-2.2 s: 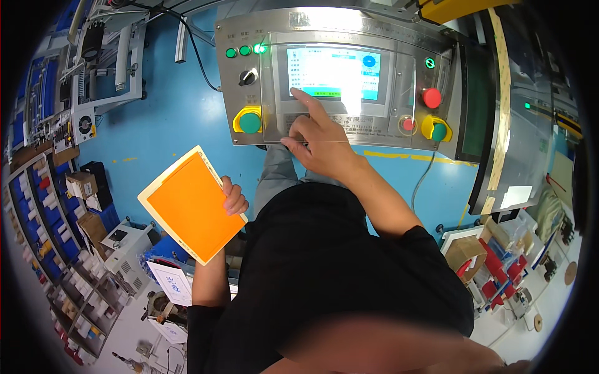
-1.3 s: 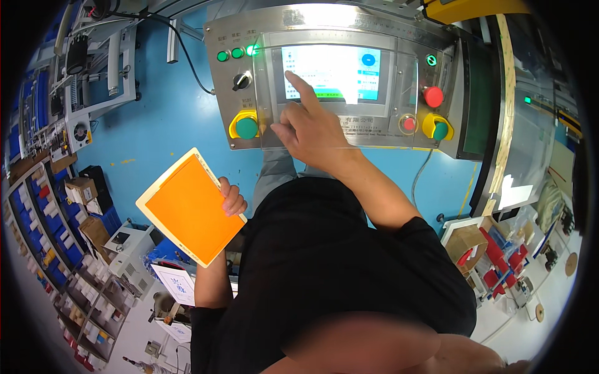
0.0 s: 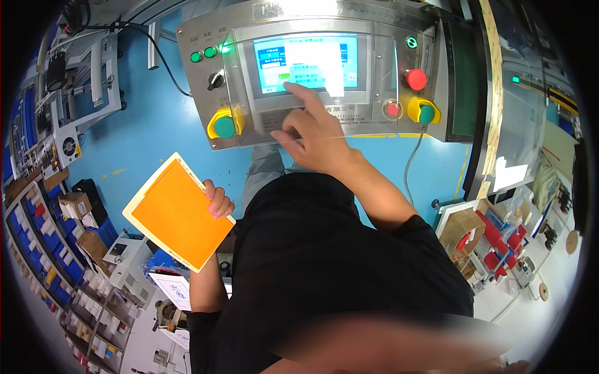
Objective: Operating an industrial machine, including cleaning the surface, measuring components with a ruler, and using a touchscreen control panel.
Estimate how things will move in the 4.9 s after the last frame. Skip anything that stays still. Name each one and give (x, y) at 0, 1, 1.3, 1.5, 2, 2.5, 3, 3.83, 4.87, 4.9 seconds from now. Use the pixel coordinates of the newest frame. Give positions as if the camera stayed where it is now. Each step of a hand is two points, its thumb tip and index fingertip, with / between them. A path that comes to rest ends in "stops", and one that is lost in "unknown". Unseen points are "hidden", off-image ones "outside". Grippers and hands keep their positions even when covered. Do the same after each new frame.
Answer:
right hand: (280, 133)/(294, 131) (304, 125)/(319, 127) (302, 132)/(319, 132) (299, 128)/(315, 129) (312, 133)/(326, 134) (310, 127)/(325, 129) (268, 152)/(280, 145) (262, 127)/(274, 122) (275, 146)/(287, 143) (275, 146)/(287, 143)

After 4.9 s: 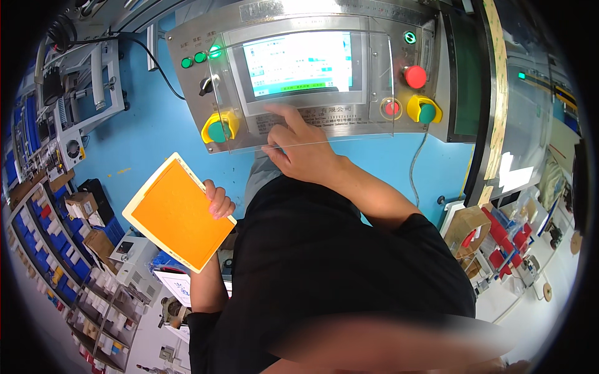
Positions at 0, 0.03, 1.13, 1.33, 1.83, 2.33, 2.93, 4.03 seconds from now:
right hand: (270, 149)/(282, 145) (270, 149)/(282, 145) (293, 108)/(305, 107) (296, 108)/(310, 108) (294, 101)/(308, 101) (301, 104)/(315, 105) (304, 108)/(317, 107) (260, 120)/(270, 117)

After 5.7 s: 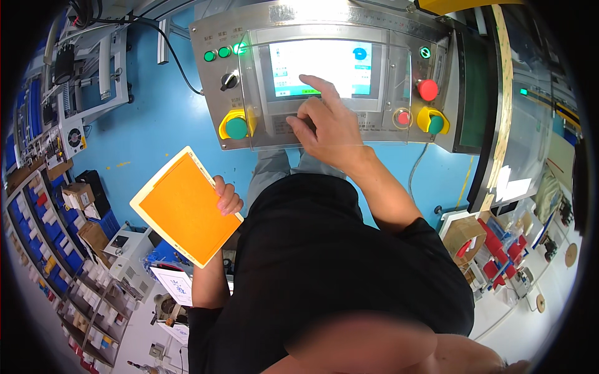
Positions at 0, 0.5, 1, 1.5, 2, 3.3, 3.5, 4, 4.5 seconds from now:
right hand: (296, 122)/(309, 122) (310, 127)/(323, 127) (319, 125)/(332, 125) (312, 132)/(324, 131) (286, 143)/(299, 141) (281, 142)/(294, 139) stops

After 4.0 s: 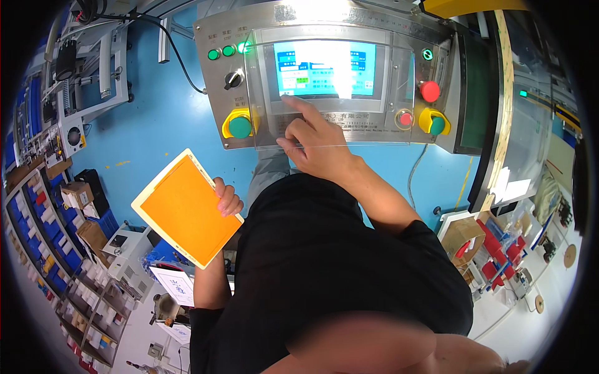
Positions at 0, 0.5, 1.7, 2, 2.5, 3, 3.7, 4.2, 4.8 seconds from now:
right hand: (285, 141)/(298, 140) (285, 140)/(297, 139) (298, 113)/(311, 112) (309, 117)/(320, 118) (313, 115)/(325, 118) (323, 121)/(336, 124) (329, 119)/(342, 122) (287, 132)/(299, 132) (280, 121)/(291, 120)

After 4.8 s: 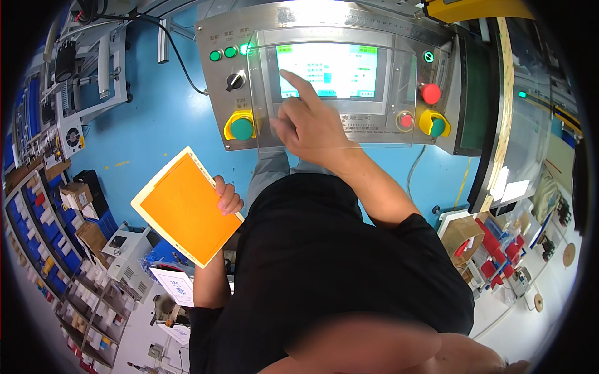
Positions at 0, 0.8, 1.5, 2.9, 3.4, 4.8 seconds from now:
cream rectangular card with one orange face: (187, 207) (189, 206) (192, 203) (260, 182) (292, 233) (503, 192)
left hand: (193, 185)/(217, 196) (196, 183)/(220, 195) (196, 181)/(222, 194) (220, 210)/(220, 180) (251, 268)/(266, 227) (473, 230)/(477, 196)
right hand: (281, 122)/(292, 121) (318, 129)/(331, 129) (321, 133)/(332, 134) (310, 171)/(295, 140) (370, 231)/(350, 200) (540, 178)/(538, 161)

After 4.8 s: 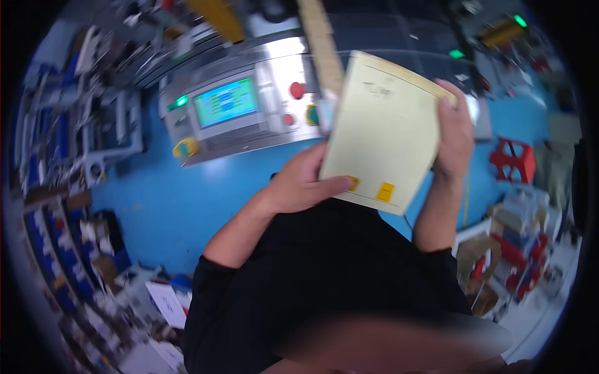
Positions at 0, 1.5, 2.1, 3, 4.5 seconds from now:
cream rectangular card with one orange face: (386, 134) (306, 129) (417, 92) (415, 53) (409, 51)
left hand: (353, 184)/(354, 151) (262, 163)/(281, 141) (374, 128)/(381, 110) (271, 126)/(277, 114) (48, 68)/(55, 56)
right hand: (446, 97)/(438, 84) (372, 79)/(370, 71) (459, 95)/(468, 77) (448, 64)/(446, 51) (308, 157)/(317, 145)

